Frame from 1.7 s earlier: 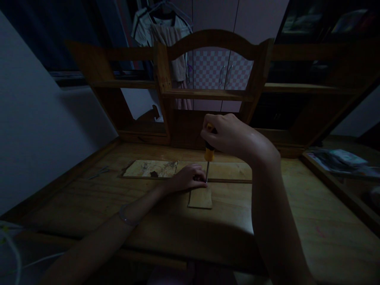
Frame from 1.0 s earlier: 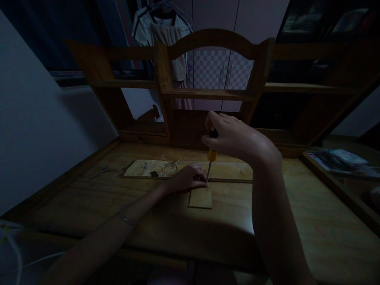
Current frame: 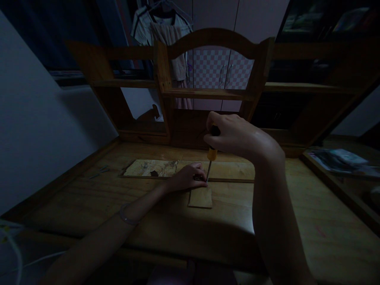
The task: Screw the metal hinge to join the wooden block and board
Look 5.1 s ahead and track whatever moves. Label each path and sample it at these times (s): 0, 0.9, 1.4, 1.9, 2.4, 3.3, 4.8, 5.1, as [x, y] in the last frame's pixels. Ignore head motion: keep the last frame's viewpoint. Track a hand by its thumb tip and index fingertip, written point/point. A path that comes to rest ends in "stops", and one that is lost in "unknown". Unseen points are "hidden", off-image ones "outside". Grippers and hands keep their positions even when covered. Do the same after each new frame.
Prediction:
right hand: [208, 135]/[209, 130] [209, 135]/[211, 135] [210, 134]/[211, 131] [209, 136]/[211, 134] [211, 137]/[210, 133] [210, 137]/[211, 134] [204, 134]/[203, 136] [203, 135]/[203, 136]

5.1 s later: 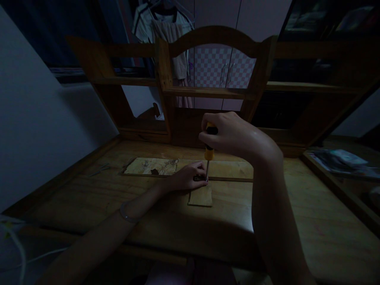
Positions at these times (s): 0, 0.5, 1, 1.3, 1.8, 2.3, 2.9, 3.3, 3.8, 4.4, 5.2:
small metal hinge: [201, 178] [201, 180] [203, 188] [206, 189] [208, 188] [210, 188] [210, 187] [210, 186] [211, 185] [212, 185] [210, 188]
left hand: [207, 184]/[208, 182] [208, 184]/[208, 181] [211, 188]/[207, 182] [209, 179]/[206, 182] [206, 173]/[204, 178] [205, 172]/[204, 178] [205, 176]/[201, 184] [207, 183]/[202, 186] [203, 186]/[204, 187] stops

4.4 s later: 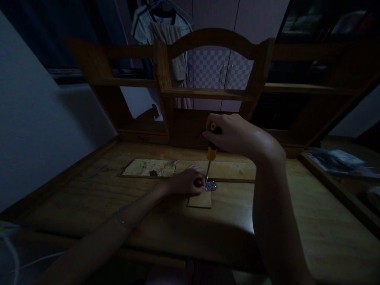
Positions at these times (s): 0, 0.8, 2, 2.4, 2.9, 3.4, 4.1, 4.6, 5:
right hand: [206, 133]/[208, 132] [205, 133]/[208, 132] [205, 134]/[206, 132] [206, 134]/[207, 132] [208, 134]/[209, 132] [208, 134]/[209, 133] [208, 135]/[208, 133] [205, 134]/[208, 137] [200, 136]/[201, 132]

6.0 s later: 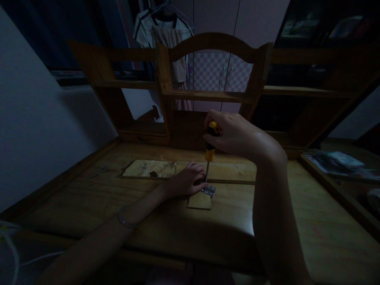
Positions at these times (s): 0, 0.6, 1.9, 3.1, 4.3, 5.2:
right hand: [210, 136]/[206, 129] [207, 137]/[204, 133] [202, 135]/[206, 136] [204, 135]/[209, 135] [206, 136]/[207, 135] [203, 132]/[209, 129]

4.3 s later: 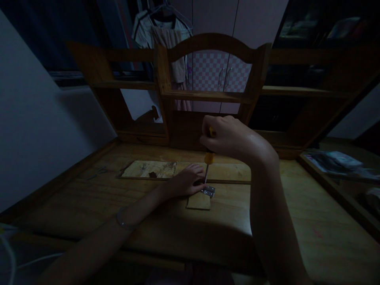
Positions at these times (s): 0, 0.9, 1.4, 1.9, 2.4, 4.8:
yellow and black screwdriver: [208, 158] [208, 153] [208, 154] [209, 153] [208, 145] [283, 121]
left hand: [207, 186]/[206, 184] [207, 186]/[207, 184] [207, 186]/[206, 184] [207, 186]/[205, 184] [207, 177]/[204, 180] unknown
right hand: [205, 136]/[206, 136] [202, 132]/[207, 130] [202, 134]/[206, 131] [205, 135]/[204, 130] [207, 123]/[202, 114] [304, 76]/[328, 45]

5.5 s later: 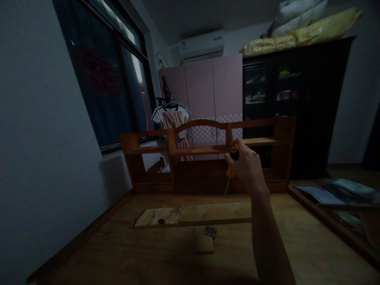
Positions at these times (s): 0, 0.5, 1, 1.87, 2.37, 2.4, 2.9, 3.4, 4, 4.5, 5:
yellow and black screwdriver: [230, 170] [231, 171] [234, 171] [232, 171] [231, 172] [231, 172] [225, 174] [217, 177] [224, 174] [226, 173] [196, 170]
small metal hinge: [210, 232] [214, 236] [209, 238] [200, 239] [189, 230] [188, 229] [115, 218] [114, 221] [113, 227] [113, 227] hidden
small square wooden block: [204, 241] [204, 241] [204, 241] [204, 241] [204, 241] [204, 241] [204, 241] [204, 241] [194, 251] [154, 231] [107, 234]
right hand: [231, 154]/[231, 148] [229, 154]/[231, 148] [233, 153]/[234, 147] [231, 154]/[232, 146] [230, 155]/[230, 146] [230, 155]/[230, 146] [224, 157]/[223, 149] [214, 159]/[214, 153] [223, 157]/[222, 151] [225, 156]/[225, 150] [200, 163]/[204, 155]

